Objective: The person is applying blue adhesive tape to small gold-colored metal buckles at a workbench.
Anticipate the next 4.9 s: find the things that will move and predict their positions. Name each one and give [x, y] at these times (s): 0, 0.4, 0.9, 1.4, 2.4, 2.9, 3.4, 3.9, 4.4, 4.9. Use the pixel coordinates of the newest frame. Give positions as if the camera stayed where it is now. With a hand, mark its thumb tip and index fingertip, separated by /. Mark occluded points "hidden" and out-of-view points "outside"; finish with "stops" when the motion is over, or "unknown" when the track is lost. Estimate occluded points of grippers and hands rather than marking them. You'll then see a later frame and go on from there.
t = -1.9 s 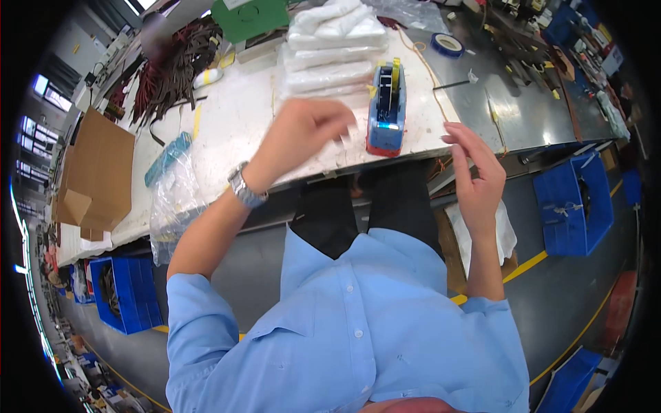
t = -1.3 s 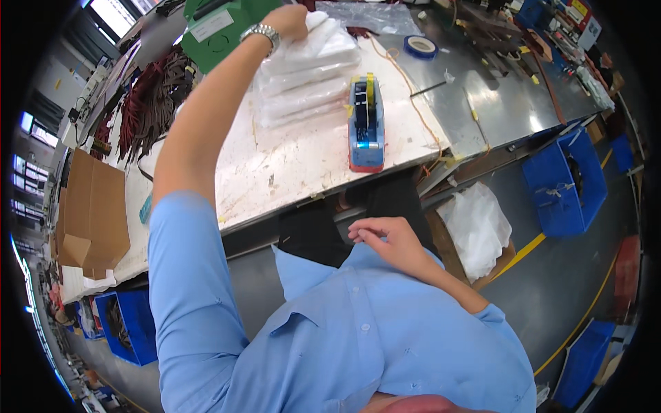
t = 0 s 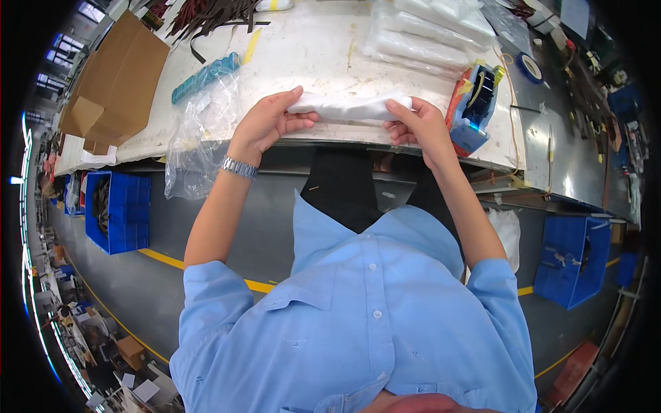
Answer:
white tissue-wrapped pack of buckles: [349, 107] [349, 108] [352, 109] [361, 114] [364, 113] [362, 113] [351, 113] stops
thin metal cutting tool: [550, 148] [550, 148] [550, 148] [550, 148] [567, 147] [388, 107] [380, 112] [376, 112] stops
left hand: [301, 94]/[312, 98] [305, 113]/[313, 99] [318, 112]/[318, 107] [343, 117]/[330, 111] [356, 117]/[332, 118] [344, 117]/[334, 119] [342, 121]/[334, 122] unknown
right hand: [386, 109]/[388, 105] [387, 123]/[386, 101] [382, 124]/[382, 115] [375, 134]/[375, 125] [567, 151]/[567, 151] [416, 120]/[407, 108] [397, 116]/[394, 114] [393, 115]/[390, 113] [391, 117]/[389, 115] [384, 118]/[381, 115]

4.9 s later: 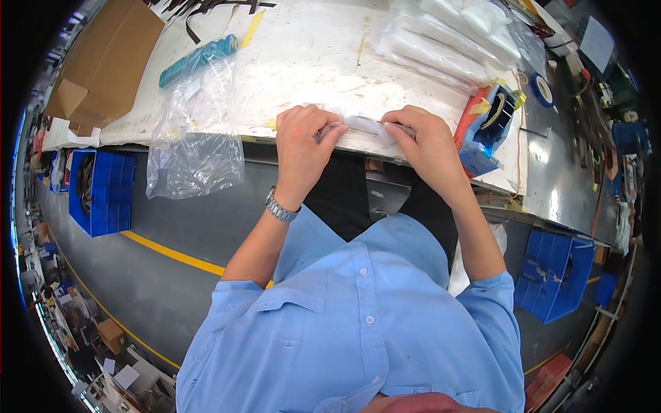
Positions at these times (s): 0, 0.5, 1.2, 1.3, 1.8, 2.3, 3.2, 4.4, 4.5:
white tissue-wrapped pack of buckles: [354, 124] [351, 120] [349, 110] [350, 109] [349, 112] [350, 114] [326, 96] stops
thin metal cutting tool: [380, 123] [363, 114] [371, 72] [376, 99] [565, 152] [550, 166] stops
left hand: [343, 128]/[334, 128] [340, 129]/[333, 121] [336, 120]/[334, 100] [336, 120]/[336, 99] [324, 136]/[329, 129] [300, 114]/[307, 100] [286, 74]/[279, 76] [288, 81]/[283, 67] [286, 84]/[283, 72]
right hand: [390, 128]/[387, 123] [372, 119]/[377, 121] [389, 82]/[392, 99] [390, 113]/[392, 122] [562, 158]/[563, 151] [501, 149]/[503, 124] [353, 78]/[364, 67] [363, 77]/[373, 90] [363, 80]/[374, 94]

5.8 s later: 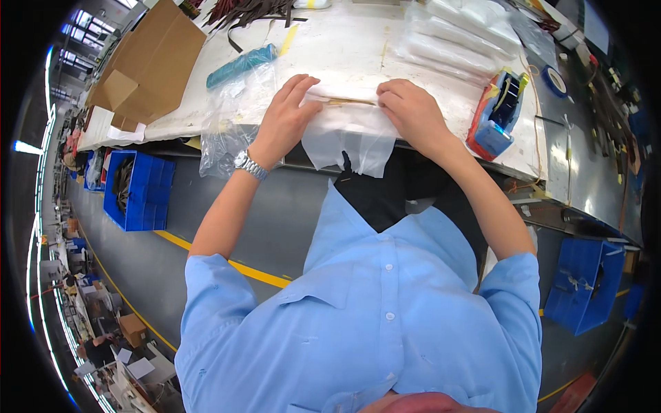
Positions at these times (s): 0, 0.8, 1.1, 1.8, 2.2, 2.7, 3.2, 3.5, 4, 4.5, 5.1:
left hand: [310, 110]/[317, 104] [325, 81]/[325, 71] [297, 80]/[308, 68] [285, 113]/[296, 101] [280, 116]/[288, 106] [274, 123]/[283, 116] [304, 87]/[313, 78] [302, 77]/[306, 70] [312, 73]/[315, 64] [308, 53]/[303, 55] [310, 56]/[314, 52]
right hand: [387, 108]/[384, 100] [367, 78]/[372, 73] [392, 87]/[382, 75] [419, 123]/[404, 109] [416, 128]/[412, 120] [422, 138]/[416, 129] [395, 88]/[386, 77] [400, 79]/[403, 76] [403, 70]/[406, 65] [409, 60]/[418, 64] [390, 63]/[386, 59]

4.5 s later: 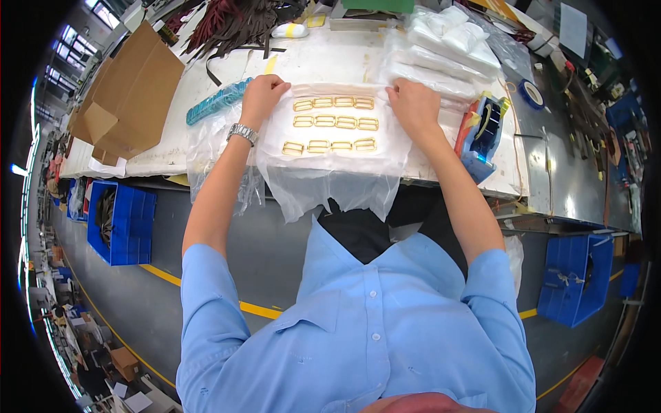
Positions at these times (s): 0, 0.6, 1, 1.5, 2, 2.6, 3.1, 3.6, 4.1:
white tissue-wrapped pack of buckles: [333, 139] [330, 138] [334, 134] [336, 135] [338, 130] [332, 131] [332, 129] [329, 133] [333, 123]
left hand: [287, 86]/[282, 87] [289, 89]/[293, 85] [289, 78]/[289, 79] [314, 80]/[316, 76] [311, 60]/[310, 61] [296, 73]/[298, 65] [281, 151]/[264, 131] [267, 171]/[262, 154] [261, 170]/[256, 156]
right hand: [389, 90]/[398, 93] [370, 92]/[365, 89] [373, 75]/[370, 75] [370, 71]/[369, 74] [365, 79]/[359, 77] [388, 130]/[377, 116] [394, 179]/[380, 187] [377, 208]/[367, 210] [485, 250]/[500, 220]

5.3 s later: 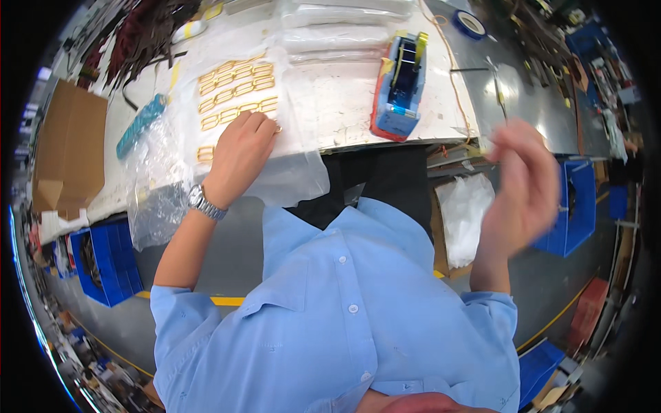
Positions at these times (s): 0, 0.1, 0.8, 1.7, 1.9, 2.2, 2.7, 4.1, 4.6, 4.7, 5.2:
gold metal buckle: [277, 129] [278, 126] [290, 104] [379, 157] [381, 157] [378, 159] [381, 158] [390, 157] [383, 155] [381, 153] [388, 138]
strip of blue tape: hidden hidden [402, 97] [384, 146] [384, 148] [384, 149] [386, 149] [389, 141] [387, 140] [384, 138] [390, 128]
left hand: [275, 138]/[273, 132] [273, 136]/[274, 131] [282, 109]/[283, 108] [370, 157]/[370, 159] [374, 157]/[373, 159] [375, 159]/[375, 162] [379, 159]/[377, 160] [379, 149]/[386, 150] [376, 146]/[379, 158] [375, 144]/[380, 157] [379, 136]/[385, 148]
right hand: [520, 154]/[504, 129] [453, 116]/[438, 109] [403, 104]/[403, 109] [384, 168]/[376, 168] [384, 170]/[374, 165] [382, 175]/[372, 164] [383, 176]/[375, 161] [392, 170]/[378, 160] [383, 180]/[377, 175] [384, 180]/[384, 171] [384, 155]/[388, 128]

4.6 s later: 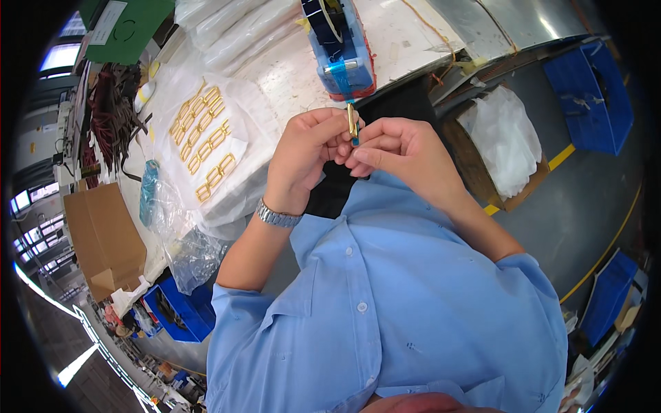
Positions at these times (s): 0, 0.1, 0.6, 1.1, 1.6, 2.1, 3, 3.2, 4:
gold metal buckle: [352, 123] [352, 121] [349, 103] [351, 111] [348, 115] [342, 101] [361, 138] [359, 149] [299, 98]
strip of blue tape: [350, 104] [348, 102] [347, 90] [348, 95] [345, 101] [342, 96] [361, 137] [357, 144] [298, 93]
left hand: [344, 116]/[356, 126] [342, 114]/[355, 124] [342, 103]/[354, 113] [349, 130]/[349, 121] [347, 111]/[350, 122] [339, 91]/[330, 113] [358, 152]/[360, 128] [356, 164]/[351, 136] [299, 108]/[289, 91]
right hand: [361, 153]/[355, 148] [366, 149]/[366, 137] [349, 125]/[347, 90] [352, 124]/[348, 105] [360, 129]/[349, 123] [341, 123]/[340, 84] [363, 136]/[358, 137] [369, 141]/[355, 143] [408, 84]/[393, 75]

